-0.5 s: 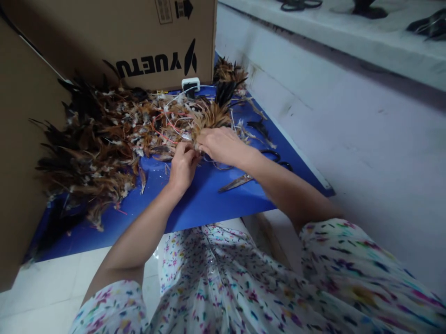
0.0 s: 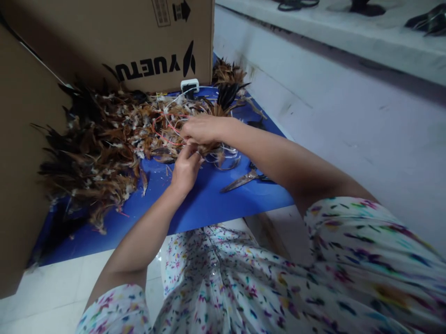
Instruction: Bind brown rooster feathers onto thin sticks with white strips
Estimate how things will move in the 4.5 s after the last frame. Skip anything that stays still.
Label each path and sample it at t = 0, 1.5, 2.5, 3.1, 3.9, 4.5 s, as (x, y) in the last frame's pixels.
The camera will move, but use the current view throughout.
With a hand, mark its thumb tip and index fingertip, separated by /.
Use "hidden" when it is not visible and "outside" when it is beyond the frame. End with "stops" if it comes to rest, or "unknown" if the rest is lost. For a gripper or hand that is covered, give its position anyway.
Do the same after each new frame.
brown and black feather bundle on a stick: (211, 130) (205, 112) (202, 121) (200, 124) (196, 135) (198, 135)
left hand: (202, 158)/(202, 160) (186, 139)/(180, 146) (190, 146)/(187, 149) (192, 149)/(191, 153) (199, 155)/(196, 158) (202, 159)/(196, 158)
right hand: (192, 142)/(190, 144) (184, 150)/(193, 152) (194, 149)/(194, 156) (196, 151)/(195, 157) (202, 157)/(205, 163) (205, 157)/(203, 163)

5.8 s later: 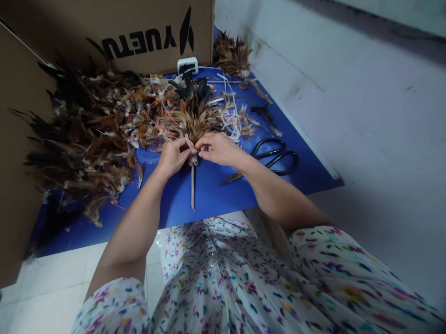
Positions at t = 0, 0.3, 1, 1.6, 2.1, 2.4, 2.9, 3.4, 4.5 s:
left hand: (195, 150)/(194, 150) (193, 150)/(192, 150) (196, 151)/(189, 151) (195, 154)/(187, 151) (190, 153)/(193, 153) (195, 151)/(196, 155) (193, 158)/(193, 159) (191, 160)/(193, 160) (189, 160)/(191, 158)

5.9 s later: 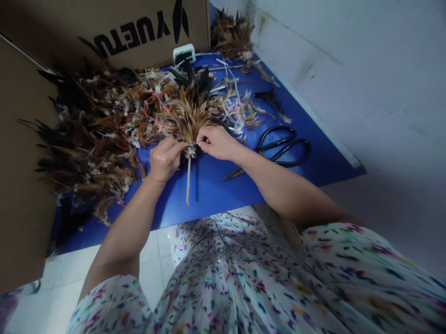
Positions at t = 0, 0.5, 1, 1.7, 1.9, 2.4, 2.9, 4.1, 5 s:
left hand: (181, 147)/(188, 146) (184, 146)/(184, 148) (192, 150)/(190, 153) (190, 147)/(183, 144) (191, 148)/(186, 147) (190, 149)/(192, 148) (189, 152)/(193, 151) (191, 149)/(185, 150) (183, 152)/(184, 151)
right hand: (202, 143)/(197, 146) (203, 142)/(198, 145) (202, 144)/(196, 146) (197, 149)/(194, 150) (196, 149)/(194, 151) (197, 148)/(195, 150) (197, 150)/(193, 152) (196, 147)/(193, 151) (194, 145)/(186, 147)

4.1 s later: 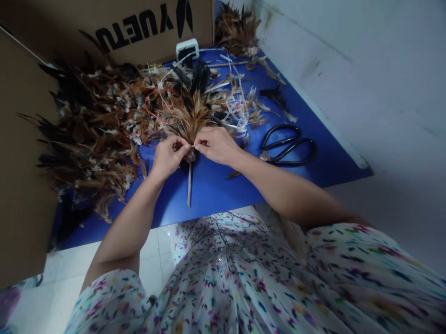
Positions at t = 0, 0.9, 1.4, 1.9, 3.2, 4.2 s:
left hand: (193, 146)/(187, 148) (185, 150)/(186, 149) (184, 147)/(185, 149) stops
right hand: (198, 145)/(195, 149) (196, 143)/(188, 145) (193, 142)/(187, 142) (192, 143)/(187, 142) (194, 142)/(190, 144) (194, 144)/(193, 144)

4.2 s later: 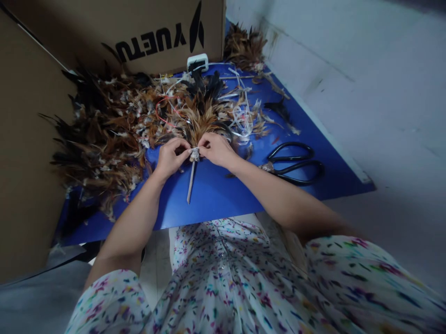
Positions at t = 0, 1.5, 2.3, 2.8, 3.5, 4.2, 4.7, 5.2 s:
brown and black feather bundle on a stick: (200, 120) (173, 85) (159, 86) (164, 60) (170, 66) (147, 26) (121, 49) (114, 43)
large black-handled scissors: (282, 166) (282, 166) (282, 166) (282, 166) (282, 166) (282, 166) (274, 165) (265, 155)
left hand: (191, 150)/(190, 150) (180, 133)/(180, 144) (179, 131)/(182, 134) (192, 141)/(186, 136) (193, 145)/(194, 150) (186, 132)/(185, 136) (173, 134)/(175, 138) (162, 133)/(167, 136)
right hand: (201, 150)/(200, 150) (188, 157)/(190, 157) (184, 176)/(187, 174) (187, 167)/(189, 166) (193, 166)/(194, 164) (205, 150)/(204, 152) (263, 170)/(258, 159) (254, 161)/(250, 153)

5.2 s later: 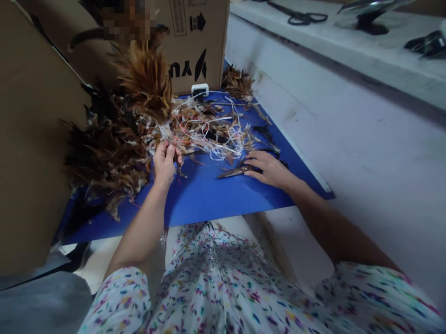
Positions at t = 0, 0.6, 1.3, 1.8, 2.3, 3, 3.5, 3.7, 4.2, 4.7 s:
brown and black feather bundle on a stick: (148, 79) (149, 80) (136, 76) (148, 89) (159, 106) (166, 119) (174, 118) (176, 121) (180, 124) (190, 106)
large black-handled scissors: (254, 167) (249, 152) stops
left hand: (174, 144)/(175, 146) (169, 141)/(172, 143) (164, 140)/(167, 142) (181, 147)/(182, 149) (164, 138)/(175, 144) (178, 143)/(182, 147) (180, 146)/(184, 150) (182, 145)/(185, 152) (178, 143)/(186, 154) (179, 150)/(179, 152)
right hand: (245, 172)/(242, 165) (188, 208)/(178, 198) (171, 149)/(169, 151) (184, 168)/(184, 167) (178, 182)/(179, 180) (178, 187)/(181, 185) (178, 185)/(181, 184) (175, 186)/(179, 185) (177, 185)/(181, 183) (188, 176)/(187, 172)

